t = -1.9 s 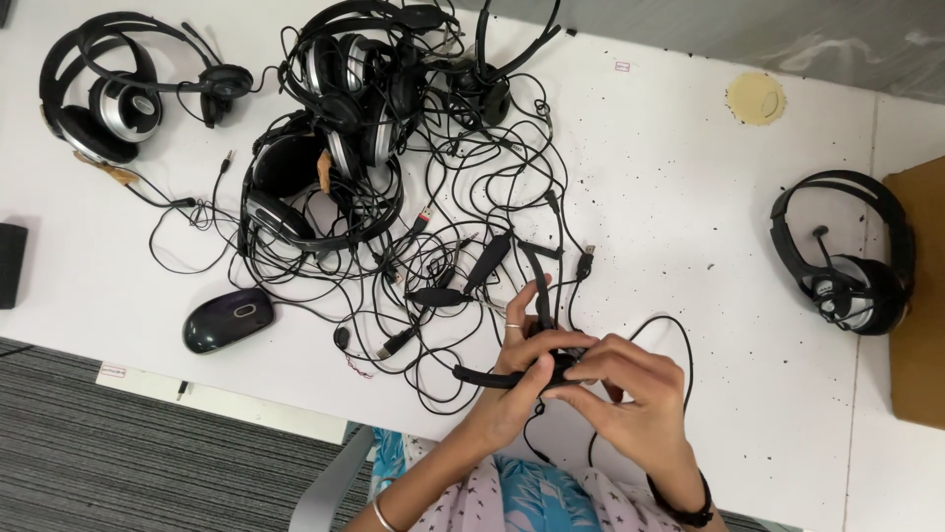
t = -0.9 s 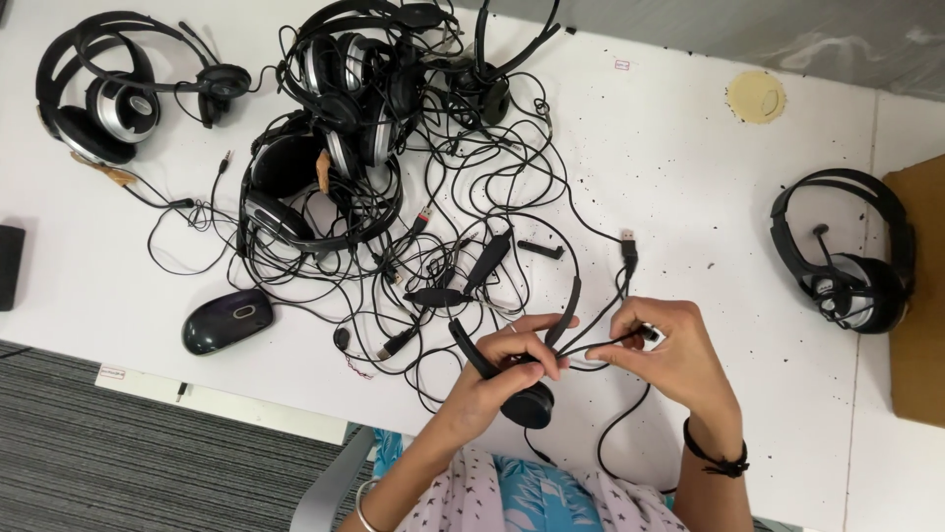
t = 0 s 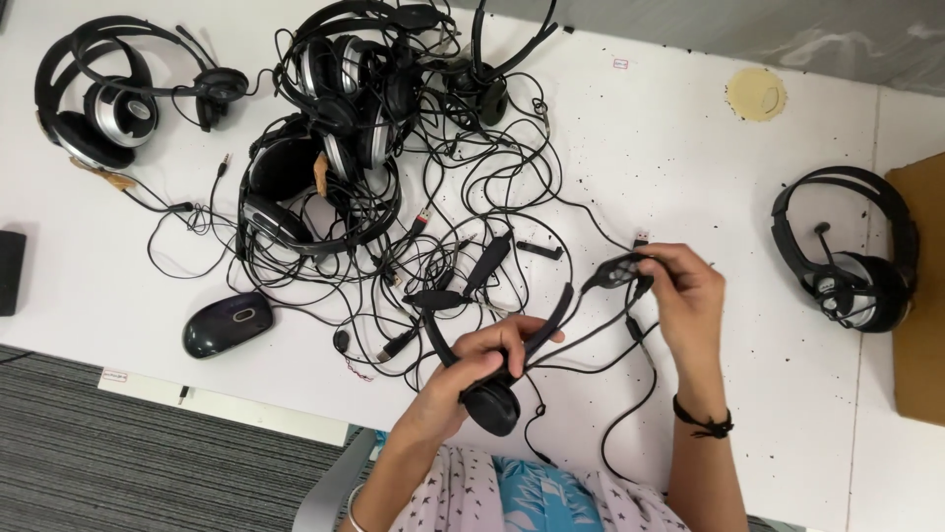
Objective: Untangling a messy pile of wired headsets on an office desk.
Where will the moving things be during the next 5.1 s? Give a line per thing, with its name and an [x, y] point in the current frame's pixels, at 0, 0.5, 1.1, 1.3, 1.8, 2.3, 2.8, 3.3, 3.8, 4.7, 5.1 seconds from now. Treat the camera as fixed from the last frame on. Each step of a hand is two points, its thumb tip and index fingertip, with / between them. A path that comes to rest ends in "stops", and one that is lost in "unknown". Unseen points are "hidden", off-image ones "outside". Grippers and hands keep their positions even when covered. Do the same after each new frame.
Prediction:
black single-ear USB headset: [490, 381] [459, 300] [521, 355] [524, 355] [531, 361] [520, 367] [520, 374] [496, 302] [522, 316] [543, 373] [547, 403]
left hand: [498, 357]/[513, 380] [394, 304]/[445, 280] [526, 337]/[533, 330] [523, 339]/[534, 342] [562, 395]/[542, 333] [538, 408]/[542, 343] [530, 388]/[548, 331] [456, 294]/[461, 254] [532, 326]/[504, 271] [557, 377]/[567, 349] [551, 409]/[577, 374]
right hand: [647, 258]/[645, 249] [527, 380]/[531, 364] [547, 371]/[569, 359] [550, 326]/[579, 327] [542, 346]/[575, 336] [622, 369]/[637, 348] [634, 272]/[641, 268] [525, 351]/[524, 336] [536, 394]/[547, 393] [603, 327]/[634, 309] [660, 314]/[678, 308]

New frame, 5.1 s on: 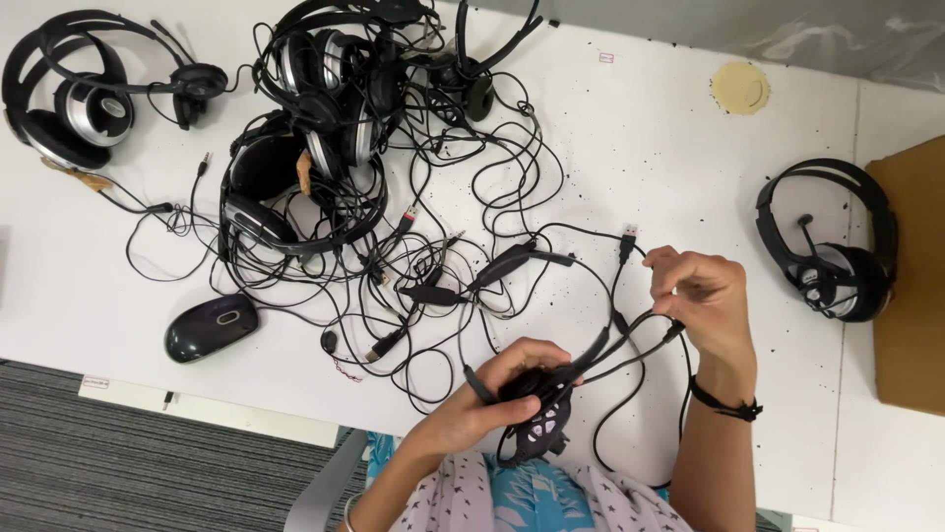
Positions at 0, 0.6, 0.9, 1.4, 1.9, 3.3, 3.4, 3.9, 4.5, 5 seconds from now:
black single-ear USB headset: [540, 399] [471, 292] [471, 279] [501, 316] [538, 377] [512, 300] [511, 303] [539, 319] [502, 253] [504, 285]
left hand: [544, 405]/[569, 369] [404, 295]/[448, 235] [415, 310]/[412, 237] [518, 329]/[519, 323] [566, 402]/[555, 369] [521, 295]/[519, 277] [519, 297]/[520, 284] [539, 326]/[542, 284] [469, 264]/[481, 210] [528, 295]/[530, 285]
right hand: [651, 307]/[669, 301] [562, 330]/[576, 280] [517, 405]/[520, 390] [584, 374]/[594, 360] [607, 325]/[649, 308] [523, 377]/[532, 367] [528, 356]/[538, 346] [554, 266]/[564, 261] [513, 324]/[512, 310] [541, 345]/[545, 331]

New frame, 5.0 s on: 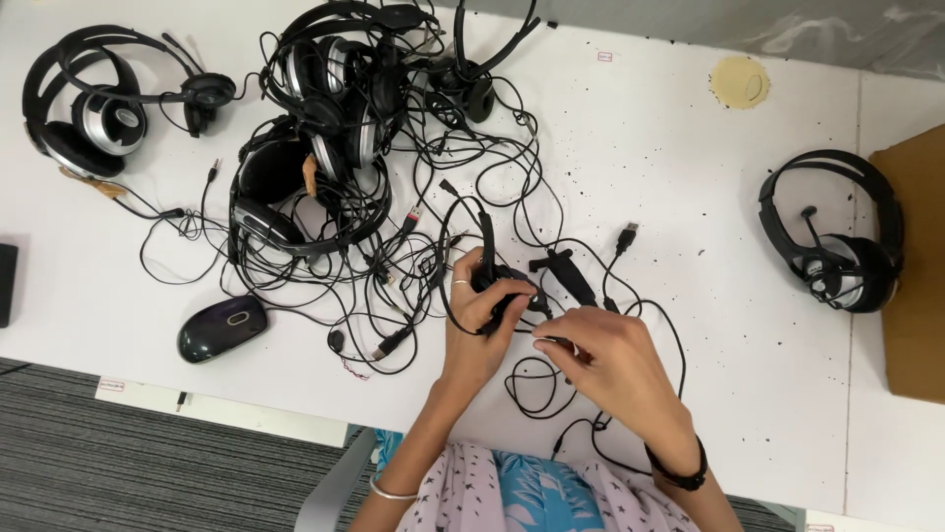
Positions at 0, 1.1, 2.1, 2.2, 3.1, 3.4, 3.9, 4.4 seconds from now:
black single-ear USB headset: [499, 288] [477, 286] [480, 290] [471, 280] [510, 337] [450, 302] [417, 286] [482, 280]
left hand: [524, 298]/[526, 288] [497, 302]/[495, 274] [430, 296]/[462, 259] [439, 289]/[450, 249] [516, 337]/[526, 308] [425, 281]/[454, 272] [368, 267]/[395, 251] [445, 265]/[473, 248]
right hand: [537, 347]/[540, 333] [512, 370]/[513, 361] [524, 320]/[518, 317] [506, 351]/[496, 342] [553, 320]/[568, 313] [540, 338]/[540, 322] [596, 325]/[592, 285] [559, 318]/[542, 281]

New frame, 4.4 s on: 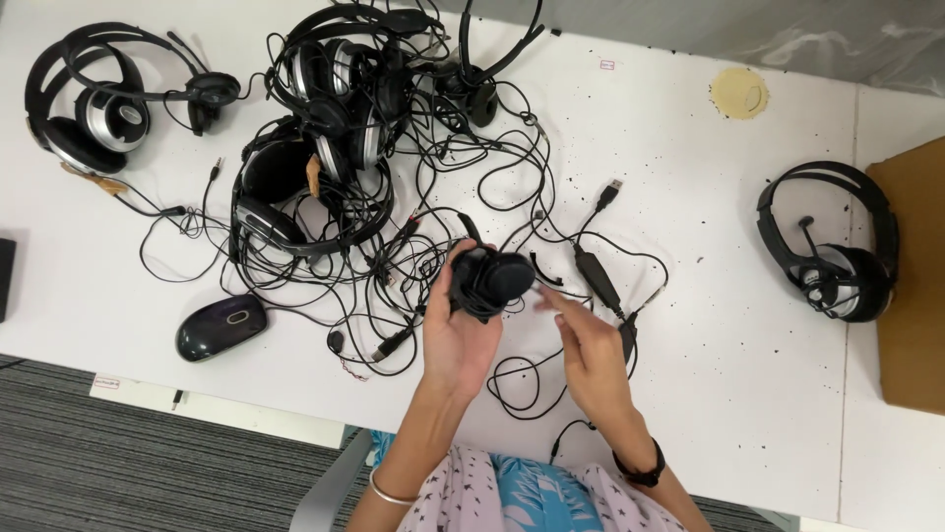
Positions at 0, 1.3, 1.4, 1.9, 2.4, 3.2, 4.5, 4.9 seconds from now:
black single-ear USB headset: [484, 281] [511, 295] [502, 289] [515, 298] [549, 348] [537, 346] [501, 330] [515, 334]
left hand: [448, 265]/[476, 248] [452, 291]/[504, 256] [438, 291]/[485, 249] [508, 320]/[504, 264] [542, 347]/[563, 319] [507, 313]/[542, 317] [452, 296]/[507, 299] [464, 301]/[517, 304]
right hand: [561, 319]/[545, 282] [535, 324]/[537, 324] [525, 335]/[526, 315] [534, 386]/[521, 350] [558, 356]/[583, 336] [563, 297]/[572, 294] [577, 348]/[587, 333] [582, 340]/[586, 332]

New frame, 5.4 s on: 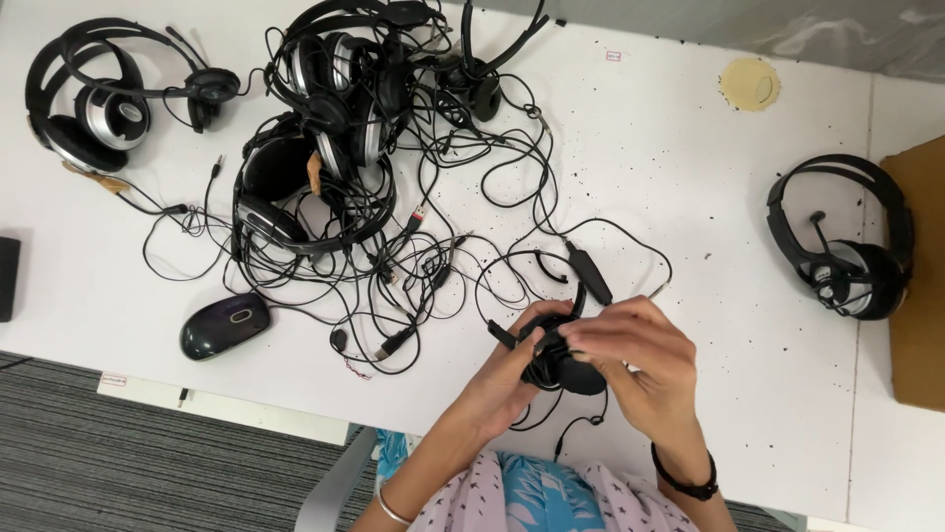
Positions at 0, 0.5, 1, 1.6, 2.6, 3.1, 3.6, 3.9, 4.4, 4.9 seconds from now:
black single-ear USB headset: [555, 352] [547, 343] [548, 337] [546, 341] [539, 344] [548, 326] [634, 363] [798, 361] [789, 358] [822, 337]
left hand: [540, 326]/[565, 312] [533, 315]/[555, 305] [532, 325]/[556, 307] [548, 342]/[558, 308] [540, 365]/[555, 320] [556, 356]/[558, 305] [588, 373]/[580, 280] [583, 359]/[586, 319] [563, 353]/[575, 320] [567, 356]/[574, 330]
right hand: [577, 350]/[573, 339] [554, 342]/[555, 333] [538, 349]/[549, 305] [532, 365]/[555, 335] [540, 361]/[576, 353] [531, 372]/[572, 265] [613, 406]/[699, 337] [781, 359]/[895, 360] [773, 351]/[856, 368] [789, 339]/[940, 340]

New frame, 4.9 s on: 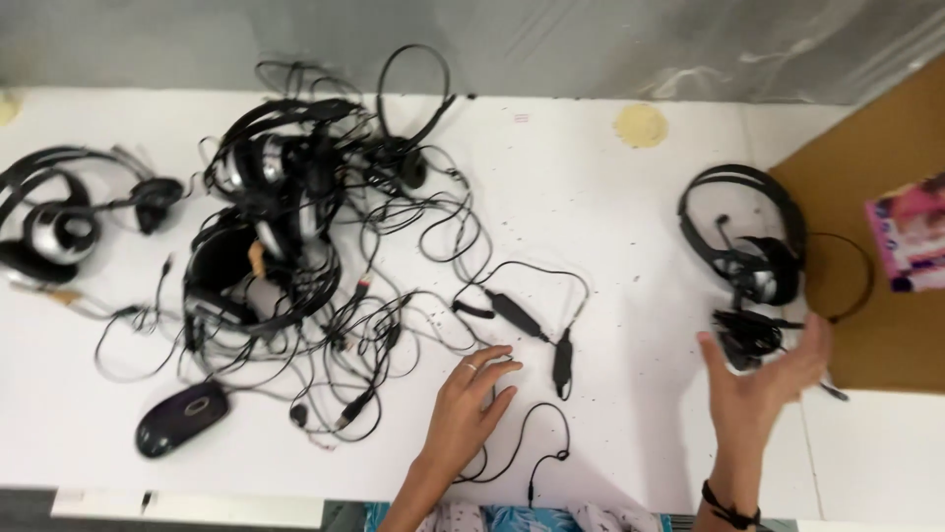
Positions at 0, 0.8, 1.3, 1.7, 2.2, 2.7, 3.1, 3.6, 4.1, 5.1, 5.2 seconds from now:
black headset with thin headband and round earpieces: [403, 148] [403, 148] [388, 154] [399, 156] [418, 288] [459, 338] [497, 371] [581, 399] [669, 402] [545, 443] [541, 458]
small black headset with boom microphone: hidden hidden hidden hidden [331, 208] [371, 288] [405, 315] [379, 297] [344, 281] [347, 295] [347, 295]
left hand: [510, 390]/[513, 364] [429, 384]/[428, 364] [392, 177]/[382, 149] [390, 141]/[382, 126] [408, 303]/[431, 298] [501, 407]/[493, 399] [485, 421]/[473, 324] [440, 372]/[434, 343] [377, 354]/[367, 311] [542, 498]/[553, 494] [542, 502]/[555, 495]
right hand: [703, 339]/[813, 318] [529, 366]/[530, 338] [517, 367]/[513, 354] [524, 359]/[521, 349] [526, 355]/[523, 338] [513, 362]/[511, 336] [572, 331]/[546, 332] [671, 326]/[633, 335] [756, 331]/[723, 339] [512, 396]/[499, 358] [511, 391]/[506, 377]

